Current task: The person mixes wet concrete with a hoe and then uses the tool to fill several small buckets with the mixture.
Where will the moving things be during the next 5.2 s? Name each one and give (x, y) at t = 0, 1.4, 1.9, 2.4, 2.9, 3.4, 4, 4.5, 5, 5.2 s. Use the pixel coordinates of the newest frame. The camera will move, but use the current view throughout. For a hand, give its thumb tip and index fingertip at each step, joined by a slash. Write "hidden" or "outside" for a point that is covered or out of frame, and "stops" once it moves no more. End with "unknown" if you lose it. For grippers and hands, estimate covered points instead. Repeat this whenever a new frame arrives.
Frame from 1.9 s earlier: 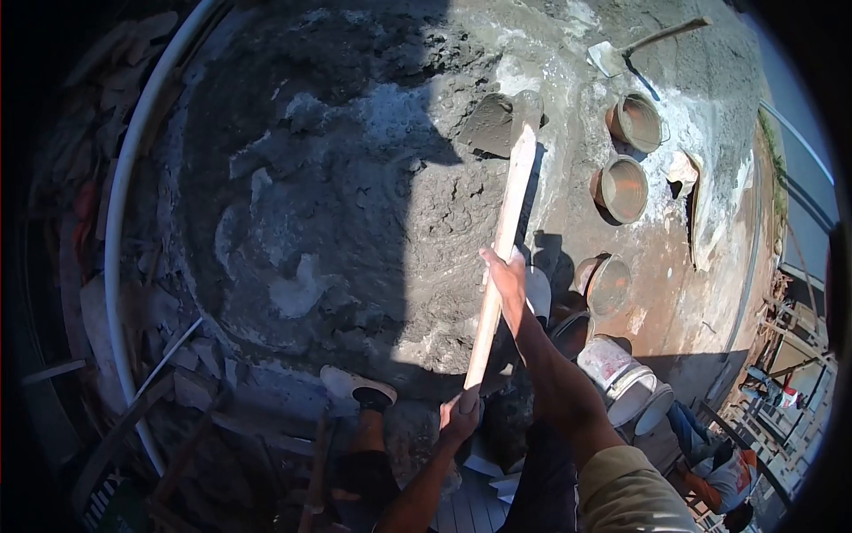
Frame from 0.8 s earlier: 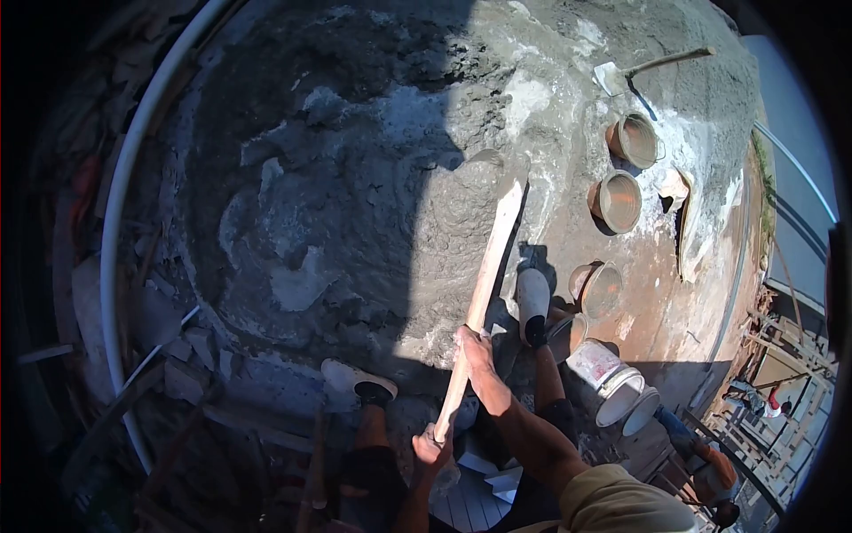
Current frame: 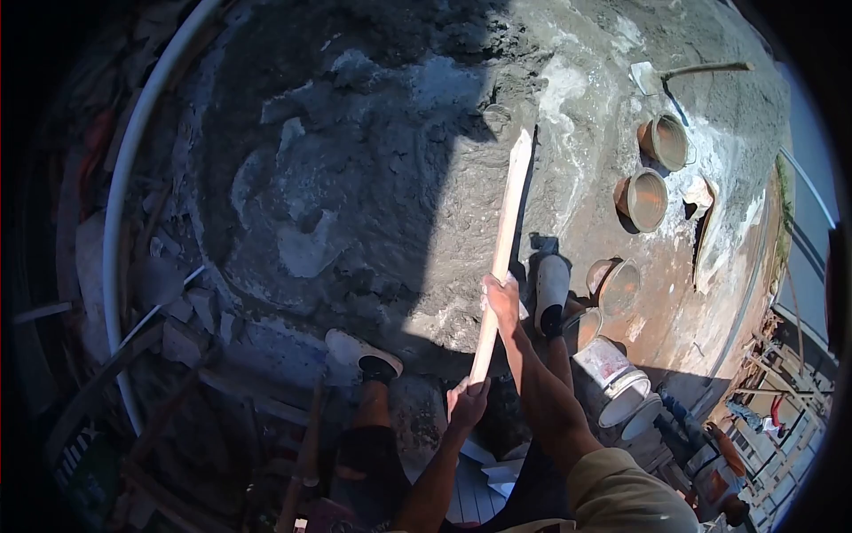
hoe with long pale wooden handle: (505, 240) (586, 179) (557, 188) (506, 267) (596, 151) (566, 236) (490, 329) (508, 234) (492, 239) (510, 275)
left hand: (488, 382)/(477, 389) (539, 318)/(531, 319) (533, 291)/(522, 287) (464, 410)/(453, 412) (582, 256)/(572, 257) (539, 343)/(530, 336) (428, 480)/(418, 466) (510, 395)/(504, 398) (519, 371)/(511, 364) (522, 434)/(517, 433)
right hand: (484, 275)/(487, 283) (559, 220)/(565, 222) (556, 191)/(562, 193) (487, 280)/(489, 286) (586, 153)/(588, 158) (562, 232)/(562, 237) (463, 352)/(467, 349) (491, 272)/(497, 274) (485, 258)/(485, 259) (498, 336)/(500, 339)

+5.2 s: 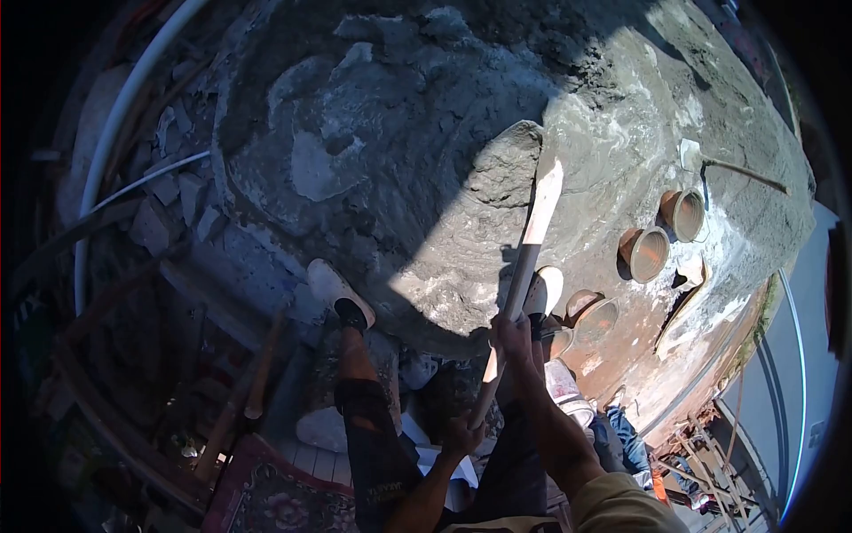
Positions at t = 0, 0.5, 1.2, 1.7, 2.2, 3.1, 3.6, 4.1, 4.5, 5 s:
hoe with long pale wooden handle: (524, 266) (549, 219) (518, 320) (589, 218) (512, 269) (549, 227) (513, 244) (475, 346) (539, 223) (621, 175)
left hand: (484, 421)/(478, 419) (513, 329)/(498, 325) (444, 476)/(428, 476) (499, 330)/(491, 316) (425, 354)/(420, 338) (476, 355)/(471, 349) (460, 343)/(448, 338) (387, 495)/(374, 490) (476, 338)/(472, 334) (589, 270)/(573, 262)
right hand: (497, 318)/(497, 321) (537, 219)/(535, 229) (486, 346)/(489, 352) (567, 226)/(565, 232) (513, 254)/(509, 258) (525, 245)/(523, 251) (509, 234)/(505, 240) (435, 374)/(435, 380) (522, 229)/(520, 234) (607, 171)/(608, 175)

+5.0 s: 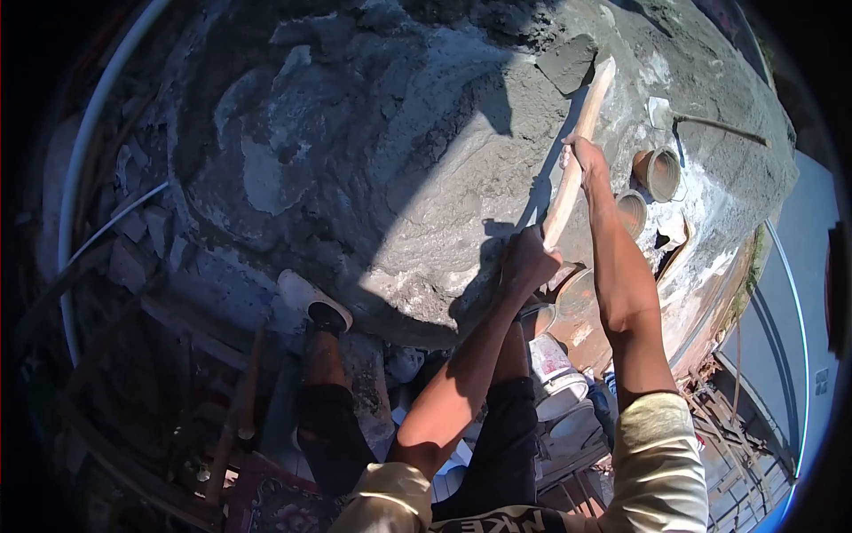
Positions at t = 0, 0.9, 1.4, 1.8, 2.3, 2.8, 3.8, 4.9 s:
hoe with long pale wooden handle: (579, 144) (628, 370) (688, 452) (654, 394) (557, 326) (556, 337) (622, 489) (797, 215)
left hand: (553, 250)/(536, 243) (680, 469)/(673, 472) outside (650, 466)/(644, 466) (489, 343)/(488, 332) (447, 315)/(440, 317) outside unknown
right hand: (565, 140)/(566, 145) (588, 300)/(587, 312) (670, 410)/(668, 416) (634, 377)/(632, 381) (543, 315)/(544, 320) (545, 321)/(543, 325) (642, 421)/(637, 423) (764, 234)/(763, 237)

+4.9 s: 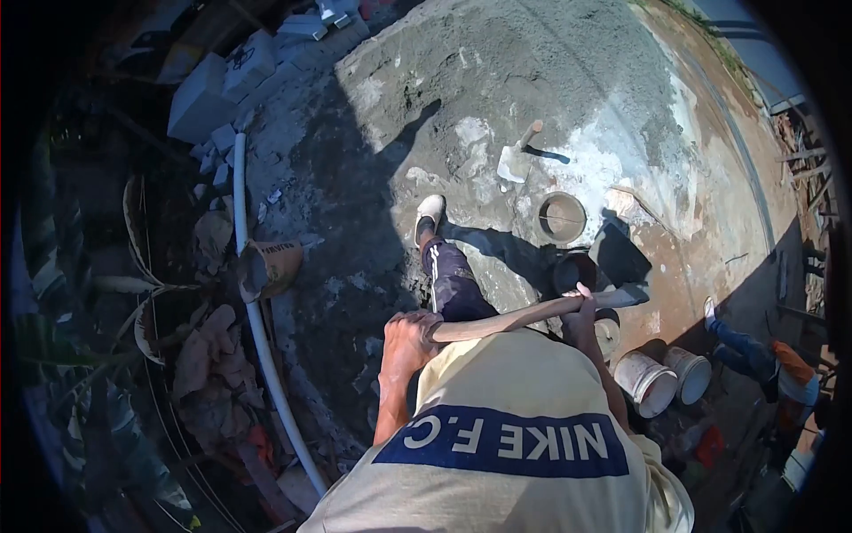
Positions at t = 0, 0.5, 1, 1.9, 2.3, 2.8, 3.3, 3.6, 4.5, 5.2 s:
hoe with long pale wooden handle: (546, 309) (502, 254) (479, 255) (507, 249) (499, 254) (489, 279) (483, 372) (466, 413) (485, 368) (493, 354)
small cement-stained bucket: (601, 340) (601, 340) (601, 340) (601, 340) (601, 340) (601, 340) (601, 340) (601, 340) (599, 340) (589, 326)
left hand: (431, 341)/(437, 321) (435, 132)/(455, 133) (513, 140)/(531, 160) (586, 173)/(598, 197) (594, 193)/(598, 225) (578, 256)/(573, 292) (545, 309)/(540, 331) (585, 308)/(584, 306) (591, 327)/(589, 325) (493, 329)/(473, 315)
right hand: (581, 287)/(580, 294) (531, 307)/(528, 306) (470, 307)/(468, 309) (475, 275)/(478, 274) (465, 283)/(469, 282) (459, 291)/(463, 289) (462, 375)/(461, 372) (476, 430)/(477, 428) (491, 366)/(486, 366) (495, 364)/(494, 358)

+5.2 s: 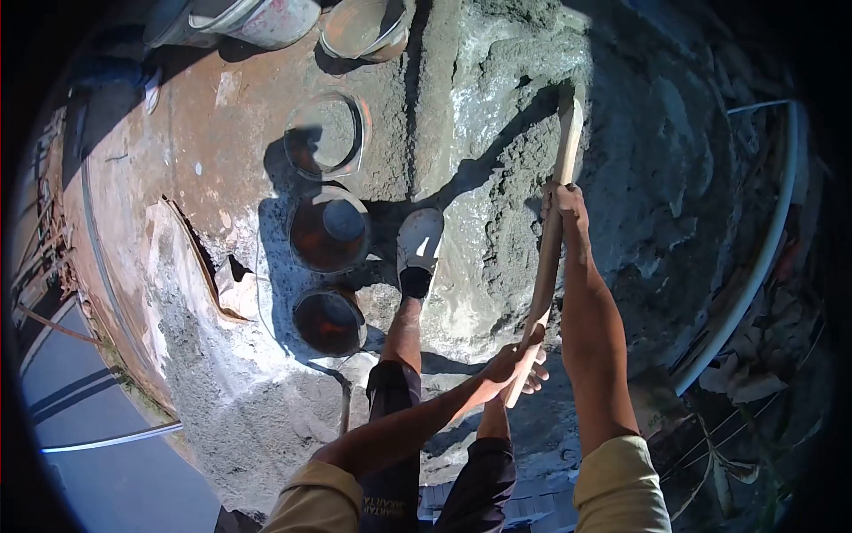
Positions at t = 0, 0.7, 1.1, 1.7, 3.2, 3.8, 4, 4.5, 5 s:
hoe with long pale wooden handle: (554, 227) (595, 305) (625, 314) (329, 241) (593, 247) (604, 178) (575, 159) (581, 270) (561, 292)
left hand: (536, 327)/(544, 351) (628, 422)/(632, 438) unknown
right hand: (552, 183)/(544, 187) (571, 240)/(564, 247) (561, 195)/(560, 202) (322, 167)/(331, 165) (578, 236)/(581, 239) (580, 204)/(584, 203) (563, 174)/(560, 179) (532, 364)/(539, 365) (550, 295)/(552, 298)

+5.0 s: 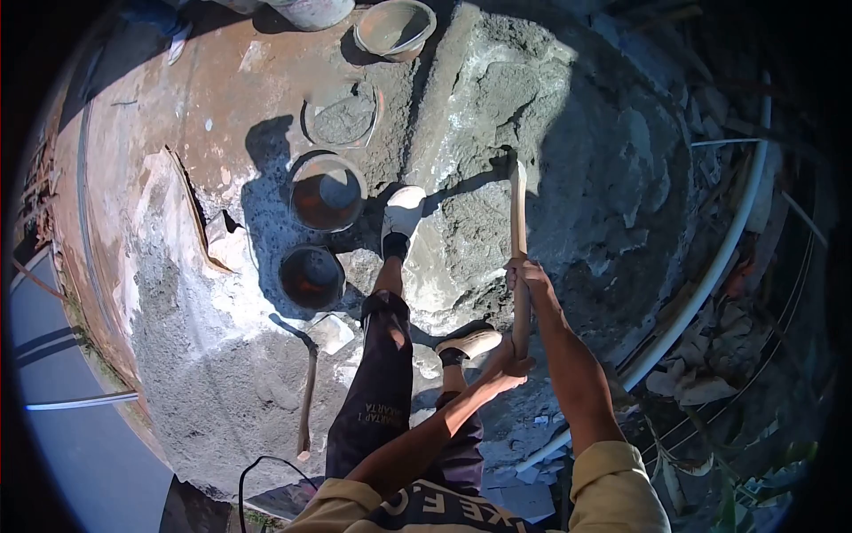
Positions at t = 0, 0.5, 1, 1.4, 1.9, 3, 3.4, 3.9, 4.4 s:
hoe with long pale wooden handle: (519, 253) (550, 262) (427, 318) (348, 290) (382, 241) (528, 291) (541, 279) (417, 336) (365, 250)
left hand: (534, 358)/(524, 346) (625, 359)/(628, 348) outside/(558, 494) (487, 430)/(474, 404) (500, 314)/(505, 315) (552, 379)/(537, 370) (611, 374)/(612, 357) outside/(556, 486) (492, 341)/(475, 330)
right hand: (510, 259)/(511, 262) (551, 245)/(553, 250) (458, 252)/(471, 256) (372, 289)/(379, 287) (415, 288)/(417, 279) (521, 295)/(527, 295) (544, 261)/(548, 265) (446, 271)/(458, 278) (402, 293)/(404, 288)

